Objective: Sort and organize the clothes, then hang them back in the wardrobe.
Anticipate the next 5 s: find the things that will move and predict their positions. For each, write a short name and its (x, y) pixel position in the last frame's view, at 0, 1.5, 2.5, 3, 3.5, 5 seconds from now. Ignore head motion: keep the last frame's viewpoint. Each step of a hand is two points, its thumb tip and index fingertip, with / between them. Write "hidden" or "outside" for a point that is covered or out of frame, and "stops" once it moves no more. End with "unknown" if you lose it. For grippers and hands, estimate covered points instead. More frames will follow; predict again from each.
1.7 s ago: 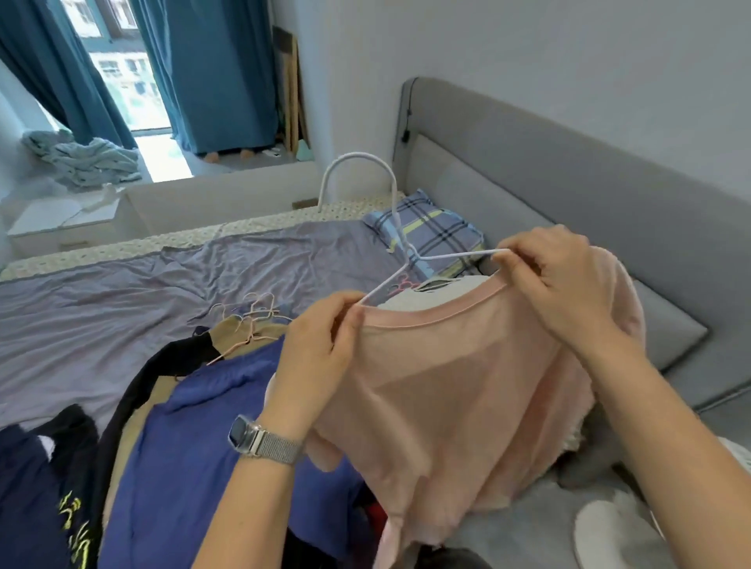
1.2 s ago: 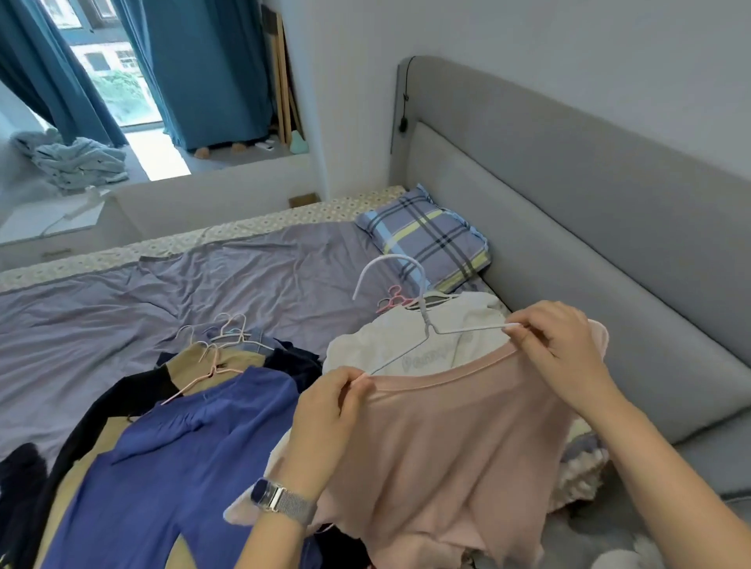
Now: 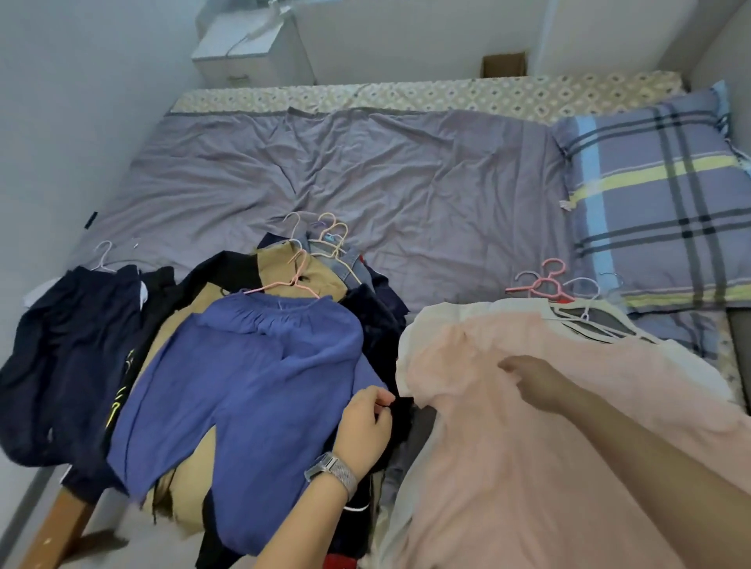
blue pants on pink hanger: (258, 393) (229, 396) outside outside outside outside
left hand: (381, 408)/(394, 401) (168, 341)/(147, 321) outside outside outside outside
right hand: (529, 386)/(504, 370) (250, 328)/(272, 335) outside outside outside outside

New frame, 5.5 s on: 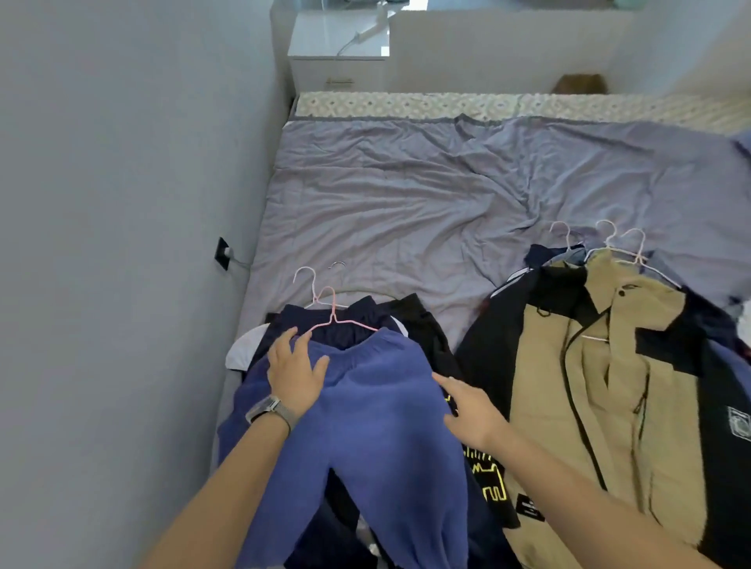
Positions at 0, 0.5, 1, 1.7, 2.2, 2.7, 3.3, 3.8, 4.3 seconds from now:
blue pants on pink hanger: (358, 440) (387, 421) stops
khaki and black jacket on hanger: (616, 399) (616, 399) (616, 399) (603, 390) (692, 411) outside outside outside outside
left hand: (323, 358)/(307, 334) (534, 387)/(512, 352) (732, 384)/(703, 361) (656, 380)/(641, 365) (739, 300)/(711, 298) outside outside unknown
right hand: (445, 413)/(436, 372) (637, 420)/(630, 389) outside (663, 305)/(665, 316) outside outside unknown

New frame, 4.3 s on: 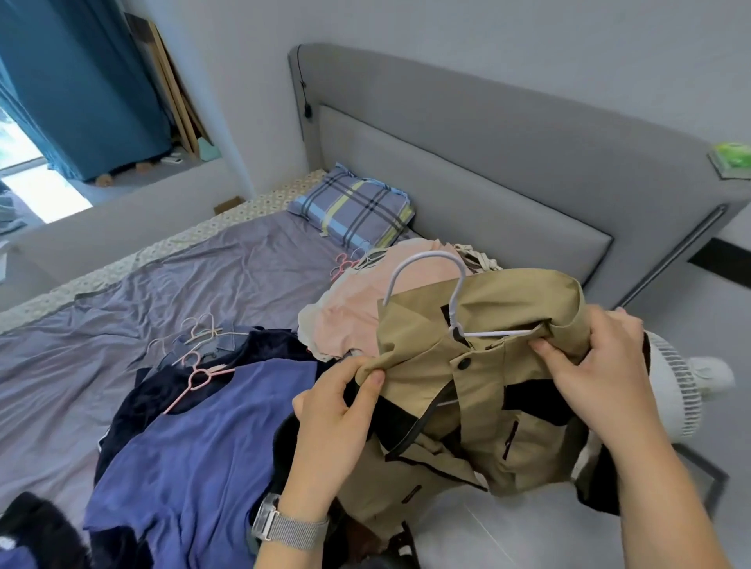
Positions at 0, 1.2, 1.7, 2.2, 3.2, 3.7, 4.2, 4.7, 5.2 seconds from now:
khaki and black jacket on hanger: (458, 405) (420, 311) (418, 328) stops
blue T-shirt on pink hanger: (199, 463) (199, 463) (199, 463) (199, 463) (233, 482) (255, 444) (315, 388) (341, 362) (384, 412)
left hand: (381, 364)/(395, 355) (354, 202)/(344, 207) (305, 294)/(303, 291) (255, 376)/(256, 364) (192, 457)/(189, 444) (112, 410)/(85, 404) (201, 347)/(210, 348) (246, 329)/(258, 335) (290, 437)/(291, 444)
right hand: (532, 343)/(551, 330) (420, 180)/(426, 179) (369, 251)/(362, 244) (324, 327)/(317, 327) (220, 390)/(230, 390) (225, 341)/(247, 345) (331, 275)/(327, 266) (385, 240)/(380, 241) (431, 283)/(428, 282)

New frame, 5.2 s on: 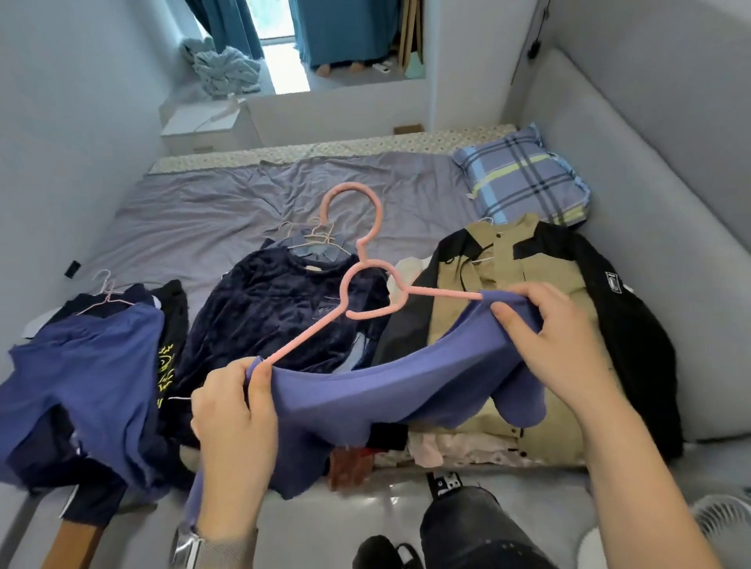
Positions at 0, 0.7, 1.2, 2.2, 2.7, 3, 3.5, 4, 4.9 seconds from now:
blue T-shirt on pink hanger: (393, 393) (523, 434) (522, 414) (549, 326) (528, 341) (522, 318) stops
left hand: (261, 361)/(270, 367) (383, 343)/(389, 351) (473, 313)/(479, 325) (538, 199)/(533, 198) (513, 201)/(511, 202) (492, 228)/(501, 223) (369, 315)/(379, 307) (191, 383)/(199, 373) (271, 300)/(272, 295)
right hand: (496, 305)/(491, 302) (692, 345)/(699, 342) (705, 305)/(709, 304) (638, 205)/(635, 211) (581, 229)/(589, 215) (529, 246)/(522, 229) (455, 287)/(444, 279) (319, 343)/(311, 334) (358, 294)/(359, 289)

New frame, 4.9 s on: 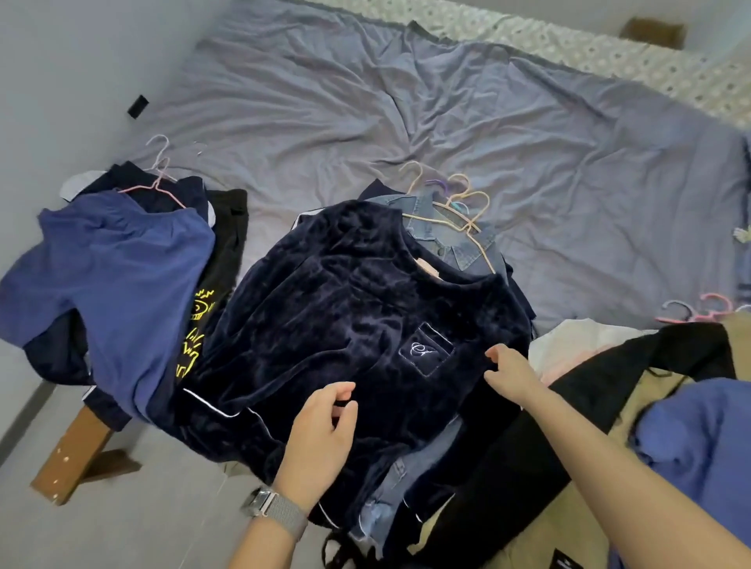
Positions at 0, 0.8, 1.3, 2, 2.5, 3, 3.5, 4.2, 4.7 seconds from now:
navy velvet top on hanger: (358, 340) (356, 354) (335, 368) (286, 547) outside outside outside outside (653, 481)
left hand: (352, 398)/(357, 378) (284, 452)/(294, 434) (315, 405)/(318, 380) outside unknown
right hand: (488, 376)/(489, 355) (470, 319)/(480, 325) (429, 365)/(453, 394) outside unknown

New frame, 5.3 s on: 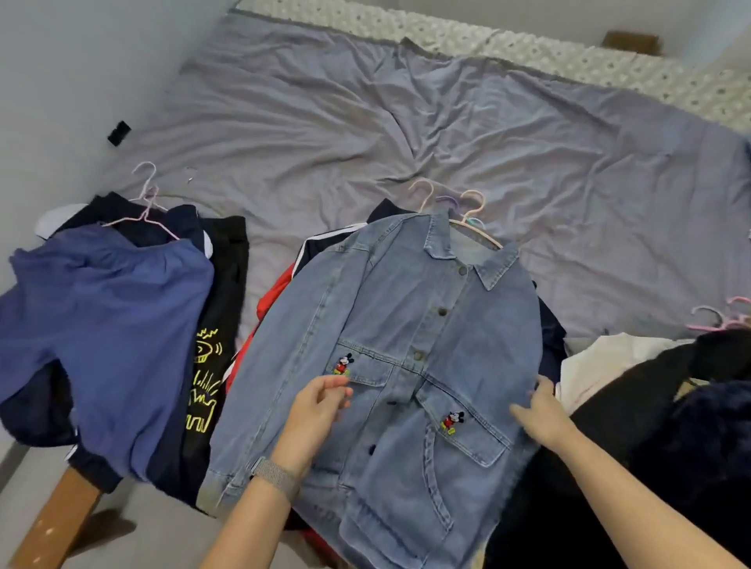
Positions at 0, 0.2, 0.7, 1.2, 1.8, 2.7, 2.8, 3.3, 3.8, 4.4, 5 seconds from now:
denim jacket on hanger: (399, 375) (399, 375) (370, 382) (363, 399) outside hidden hidden hidden hidden hidden outside
left hand: (340, 387)/(350, 381) (328, 380)/(336, 372) (354, 384)/(363, 379) (340, 392)/(350, 386) outside/(506, 526) unknown
right hand: (512, 413)/(533, 384) (506, 339)/(555, 340) (464, 444)/(469, 454) (429, 343)/(434, 350) outside unknown

